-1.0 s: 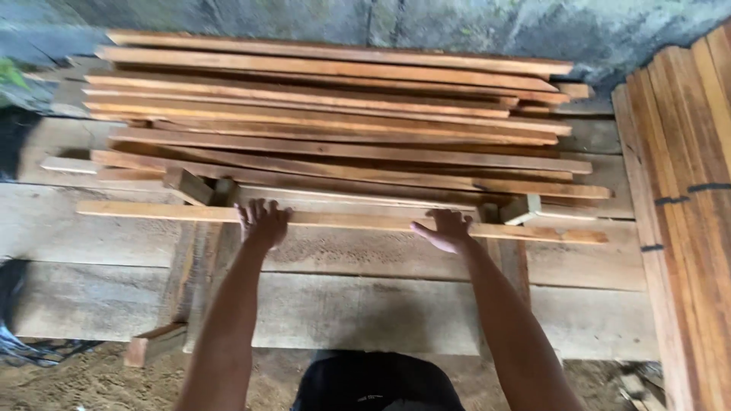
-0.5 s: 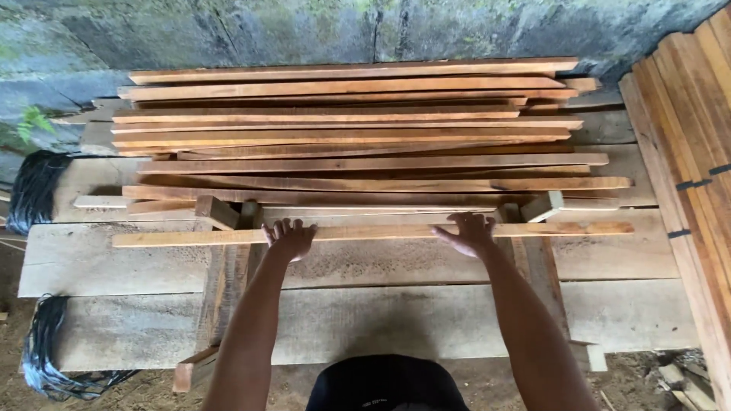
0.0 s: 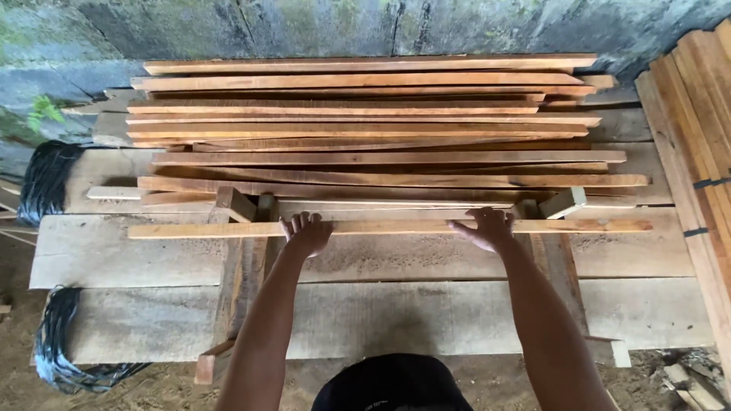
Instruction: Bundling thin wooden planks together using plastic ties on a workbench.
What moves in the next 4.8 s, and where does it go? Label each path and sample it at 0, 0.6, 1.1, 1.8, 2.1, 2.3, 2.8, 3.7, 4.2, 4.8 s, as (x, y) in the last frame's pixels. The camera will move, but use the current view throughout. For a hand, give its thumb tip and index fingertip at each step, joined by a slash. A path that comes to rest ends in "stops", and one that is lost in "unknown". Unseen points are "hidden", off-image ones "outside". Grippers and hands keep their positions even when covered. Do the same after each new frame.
thin pale wooden plank: (391, 227) (385, 224) (386, 223) (386, 222) (385, 221) (384, 221) (387, 201) stops
left hand: (329, 221)/(317, 219) (327, 219)/(313, 218) (327, 219)/(317, 217) (324, 218)/(314, 217) (327, 216)/(312, 220) (327, 218)/(310, 222) (321, 208)/(308, 209) (299, 95)/(296, 79) unknown
right hand: (449, 222)/(467, 212) (442, 219)/(464, 206) (386, 225)/(395, 213) (448, 213)/(465, 209) (448, 211)/(466, 212) (449, 211)/(467, 213) (462, 200)/(470, 202) (456, 93)/(460, 76) unknown

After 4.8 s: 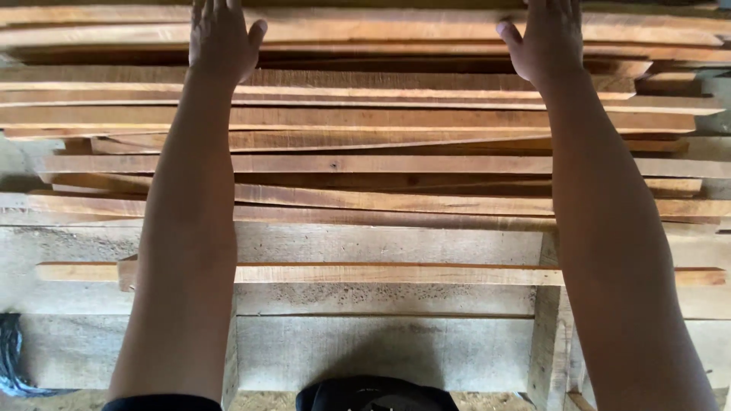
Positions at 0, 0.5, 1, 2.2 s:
long orange-brown wooden plank: (371, 17) (369, 66) (356, 107) (391, 217)
left hand: (261, 20)/outside (247, 72)/(215, 39) (208, 109)/(196, 100) (255, 270)/(231, 247)
right hand: (502, 25)/outside (505, 88)/(533, 69) (519, 137)/(534, 121) (537, 275)/(559, 256)

